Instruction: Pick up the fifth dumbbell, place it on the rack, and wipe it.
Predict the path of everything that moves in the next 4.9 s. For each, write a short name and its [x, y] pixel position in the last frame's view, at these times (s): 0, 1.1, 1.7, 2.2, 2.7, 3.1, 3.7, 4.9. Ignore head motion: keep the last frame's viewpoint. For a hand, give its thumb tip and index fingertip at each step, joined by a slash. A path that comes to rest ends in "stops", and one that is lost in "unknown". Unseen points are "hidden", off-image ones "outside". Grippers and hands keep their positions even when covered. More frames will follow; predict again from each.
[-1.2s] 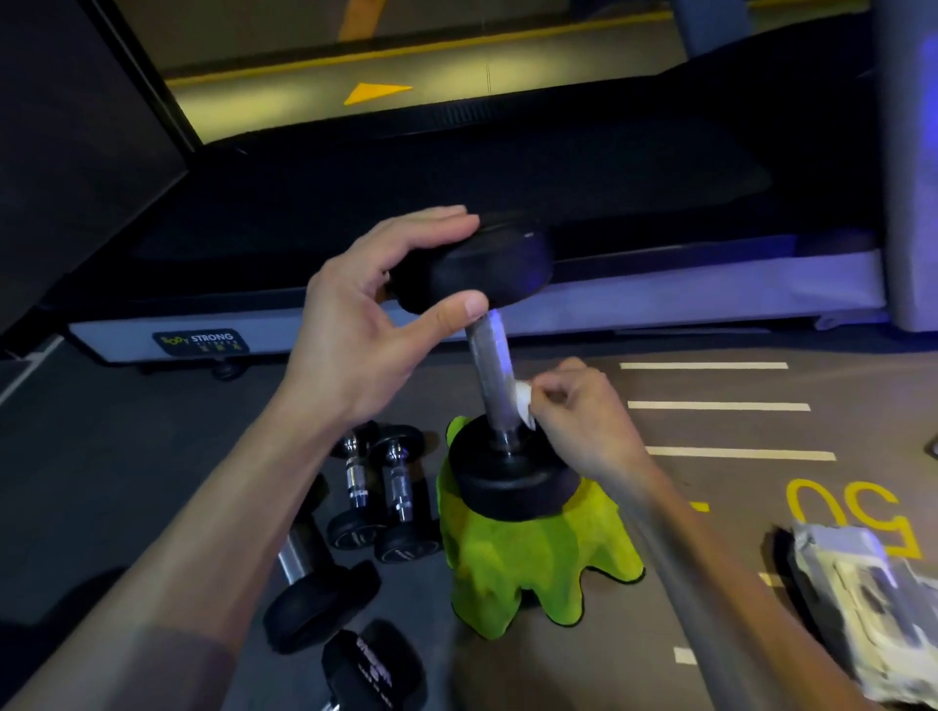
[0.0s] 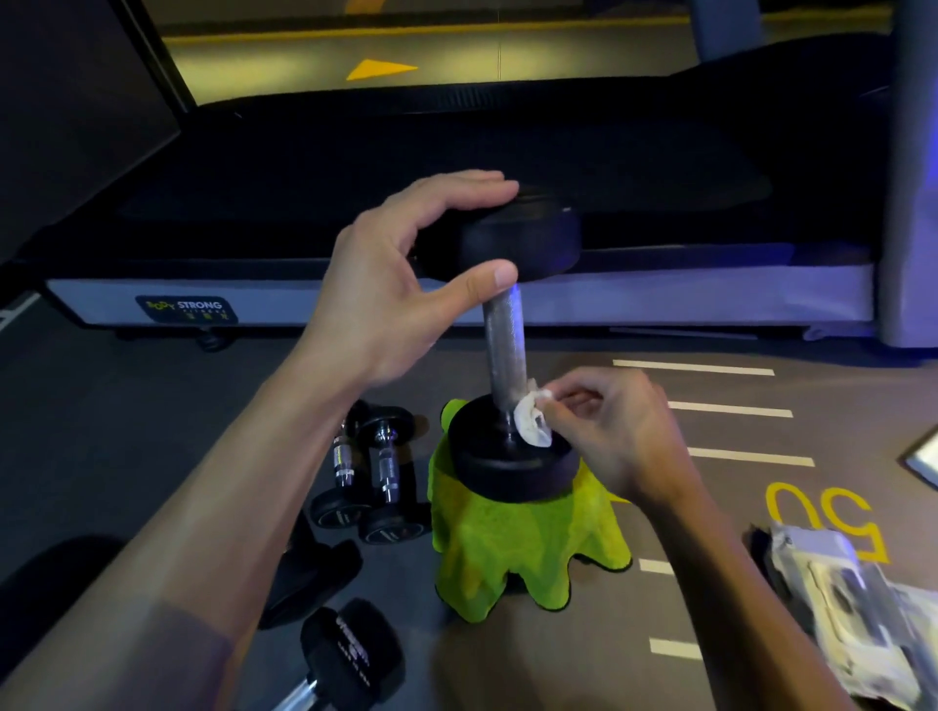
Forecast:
white wet wipe: [532, 418] [520, 323] [511, 301] [488, 326] [468, 348] [473, 340] [492, 375] [499, 398]
left hand: [507, 269]/[498, 197] [498, 258]/[487, 190] [499, 252]/[484, 184] [518, 260]/[506, 186] [508, 252]/[497, 183] [504, 255]/[493, 182] [492, 248]/[477, 184] [512, 262]/[498, 191]
right hand: [542, 401]/[543, 408] [515, 353]/[511, 303] [508, 357]/[488, 286] [501, 358]/[464, 342] [521, 372]/[475, 368] [527, 353]/[499, 359] [540, 398]/[507, 382] [486, 401]/[488, 397]

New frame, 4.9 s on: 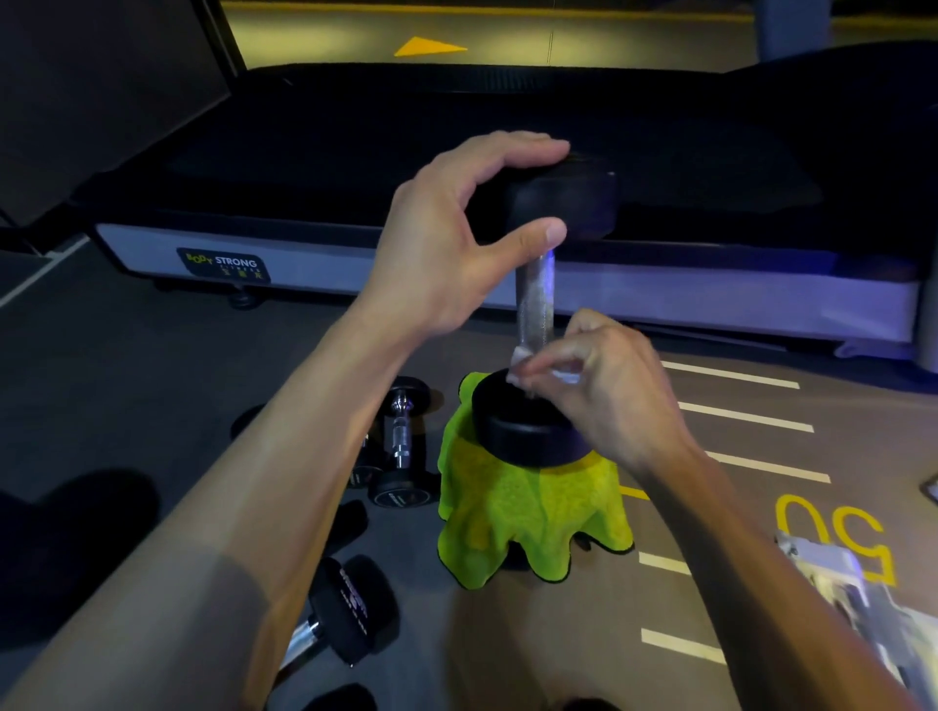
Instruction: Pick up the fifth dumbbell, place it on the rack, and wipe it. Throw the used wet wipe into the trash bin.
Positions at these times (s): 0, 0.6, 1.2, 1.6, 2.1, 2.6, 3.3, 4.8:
black dumbbell with chrome handle: [535, 311] [533, 315] [514, 317] [487, 324] [250, 408] [162, 548] [194, 553] outside
white wet wipe: [522, 367] [544, 310] [525, 303] [492, 293] [295, 386] [314, 492] [356, 511] outside
left hand: [552, 228]/[545, 157] [547, 227]/[536, 157] [455, 274]/[425, 232] [466, 270]/[490, 295] [236, 345]/[271, 376] [177, 494]/[182, 520] [212, 505]/[211, 519] outside
right hand: [508, 367]/[511, 365] [535, 316]/[554, 300] [483, 310]/[495, 317] [467, 305]/[454, 296] [284, 369]/[276, 395] [310, 484]/[290, 487] [352, 507]/[347, 495] outside

